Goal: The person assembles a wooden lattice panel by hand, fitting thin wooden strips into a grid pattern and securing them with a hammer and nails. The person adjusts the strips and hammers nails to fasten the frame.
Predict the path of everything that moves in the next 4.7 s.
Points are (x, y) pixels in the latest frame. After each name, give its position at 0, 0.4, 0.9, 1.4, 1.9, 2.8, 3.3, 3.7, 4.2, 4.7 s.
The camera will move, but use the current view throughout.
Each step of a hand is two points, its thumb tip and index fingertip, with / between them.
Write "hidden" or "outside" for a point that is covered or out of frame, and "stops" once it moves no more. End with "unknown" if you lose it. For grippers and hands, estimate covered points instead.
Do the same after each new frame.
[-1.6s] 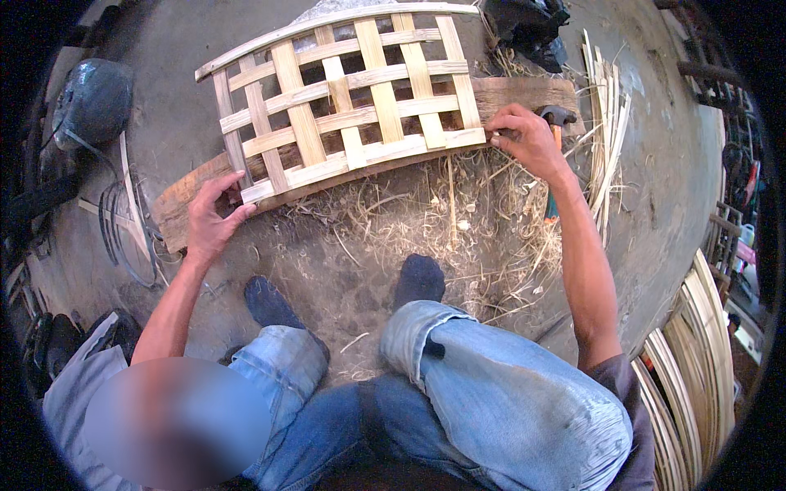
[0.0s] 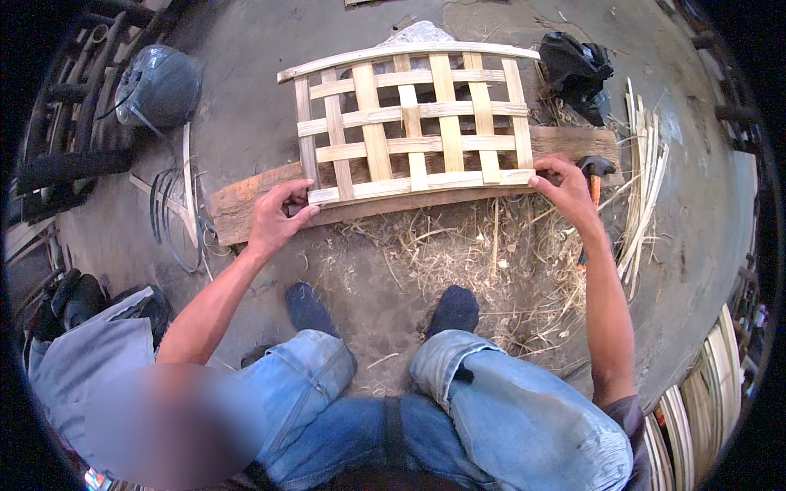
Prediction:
right hand: (531, 181)/(534, 170) (533, 180)/(536, 166) (537, 190)/(538, 167) (542, 186)/(544, 169) (540, 187)/(541, 169) (539, 181)/(540, 167) (539, 180)/(538, 164) (541, 179)/(540, 162) (546, 182)/(545, 168) (547, 183)/(547, 168)

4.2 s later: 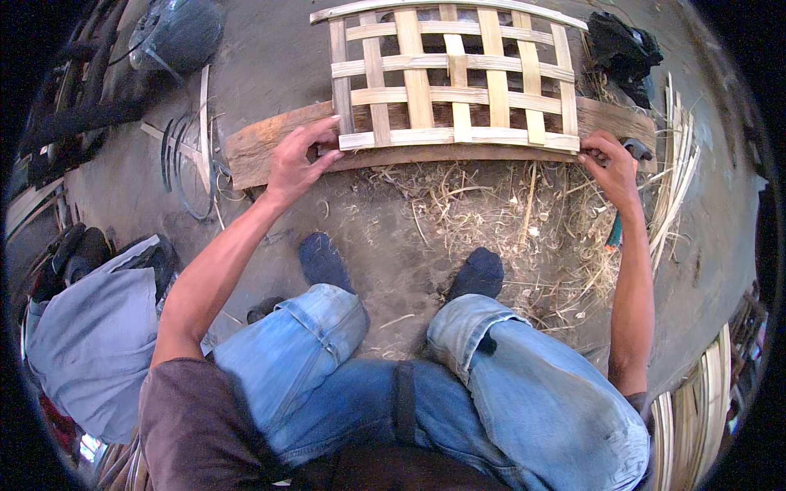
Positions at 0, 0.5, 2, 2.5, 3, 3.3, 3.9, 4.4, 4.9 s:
left hand: (337, 155)/(336, 116) (336, 155)/(335, 116) (350, 160)/(360, 127) (362, 153)/(378, 129) (363, 151)/(379, 130) (362, 150)/(379, 132) (361, 149)/(378, 127) (320, 157)/(316, 116) (340, 153)/(333, 134)

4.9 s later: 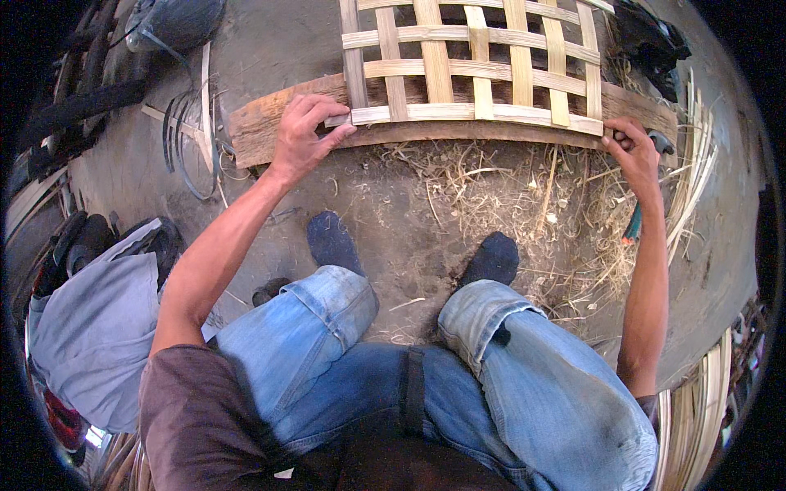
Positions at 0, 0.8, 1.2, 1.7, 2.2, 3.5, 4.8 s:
woven bamboo lattice panel: (478, 45) (458, 45) (458, 46) (459, 46) (462, 45) (461, 47) (474, 51)
left hand: (349, 129)/(343, 109) (338, 129)/(333, 110) (337, 128)/(332, 111) (336, 129)/(332, 111) (335, 129)/(332, 110) (420, 155)/(447, 118) (423, 161)/(455, 120)
right hand: (606, 141)/(606, 125) (600, 141)/(601, 121) (600, 141)/(602, 125) (598, 143)/(601, 125) (598, 142)/(601, 123) (548, 163)/(535, 126) (550, 167)/(540, 128)

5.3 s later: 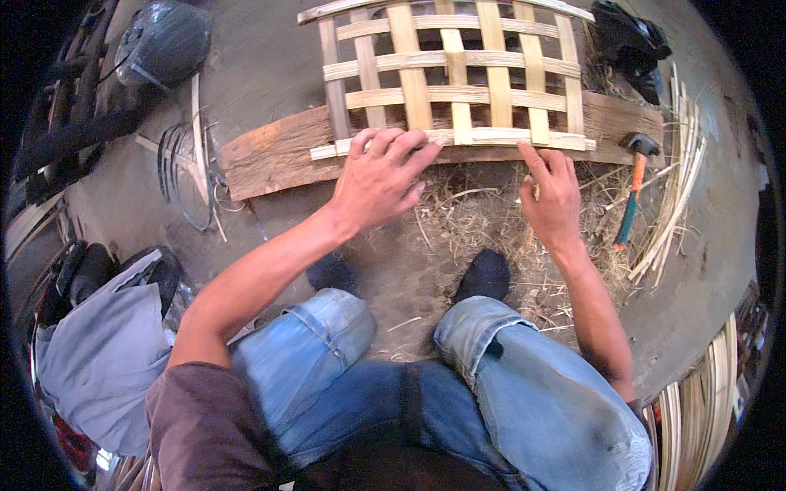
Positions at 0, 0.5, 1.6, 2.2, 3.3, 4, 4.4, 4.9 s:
thin bamboo strip: hidden hidden (719, 225) (456, 217) (464, 130) (460, 135) stops
left hand: (416, 189)/(438, 147) (388, 177)/(406, 130) (226, 178)/(228, 137) (307, 199)/(315, 188) (301, 138)/(306, 132) (301, 142)/(302, 138) (309, 145)/(310, 140) (313, 153)/(314, 146)
right hand: (535, 181)/(524, 144) (669, 184)/(674, 176) (698, 243)/(694, 231) (528, 235)/(526, 221) (602, 149)/(602, 139) (595, 146)/(595, 141) (604, 147)/(602, 141) (605, 145)/(603, 139)

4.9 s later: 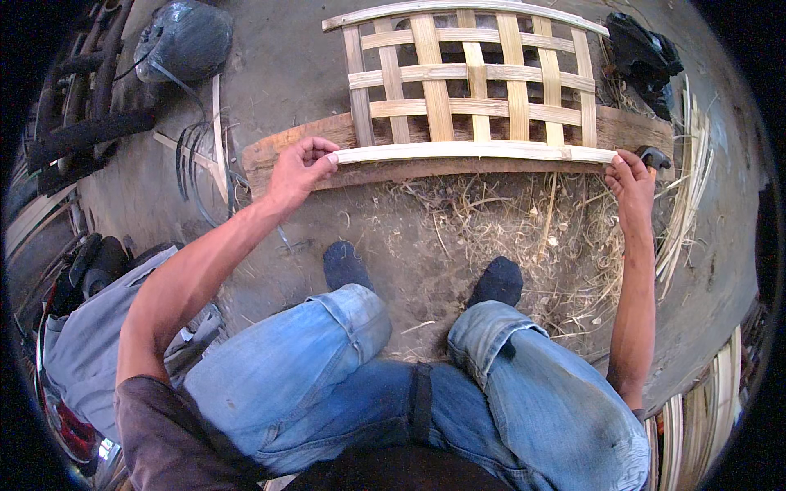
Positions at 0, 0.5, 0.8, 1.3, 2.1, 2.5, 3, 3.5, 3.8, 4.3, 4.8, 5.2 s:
left hand: (334, 159)/(335, 152) (338, 161)/(338, 154) (339, 160)/(338, 153) (332, 159)/(330, 151) (330, 162)/(328, 155) (333, 161)/(330, 153) (333, 160)/(329, 153) (325, 156)/(324, 151) (318, 154)/(320, 153) (283, 151)/(284, 156) (241, 191)/(245, 188) (243, 189)/(246, 183)
right hand: (617, 157)/(615, 151) (623, 158)/(620, 153) (619, 159)/(617, 153) (611, 160)/(610, 155) (615, 159)/(611, 154) (613, 158)/(610, 153) (612, 157)/(610, 153) (613, 158)/(611, 152) (635, 150)/(636, 145) (623, 69)/(621, 71) (616, 49)/(611, 45) (599, 53)/(596, 44)

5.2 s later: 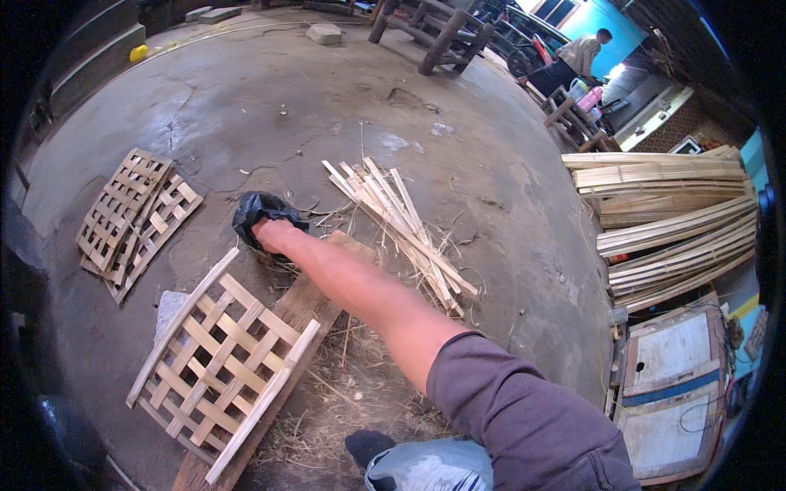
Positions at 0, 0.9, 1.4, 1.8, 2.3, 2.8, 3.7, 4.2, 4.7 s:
small nails: hidden hidden hidden hidden (292, 418) (280, 474) hidden hidden hidden
left hand: outside outside outside outside outside (284, 485)/(273, 475) unknown
right hand: (262, 241)/(257, 234) (260, 235)/(263, 233) (265, 232)/(266, 234) (288, 224)/(286, 217) (300, 415)/(292, 414) (285, 476)/(282, 471) (351, 310)/(351, 297) (327, 298)/(328, 292) (322, 315)/(323, 305)

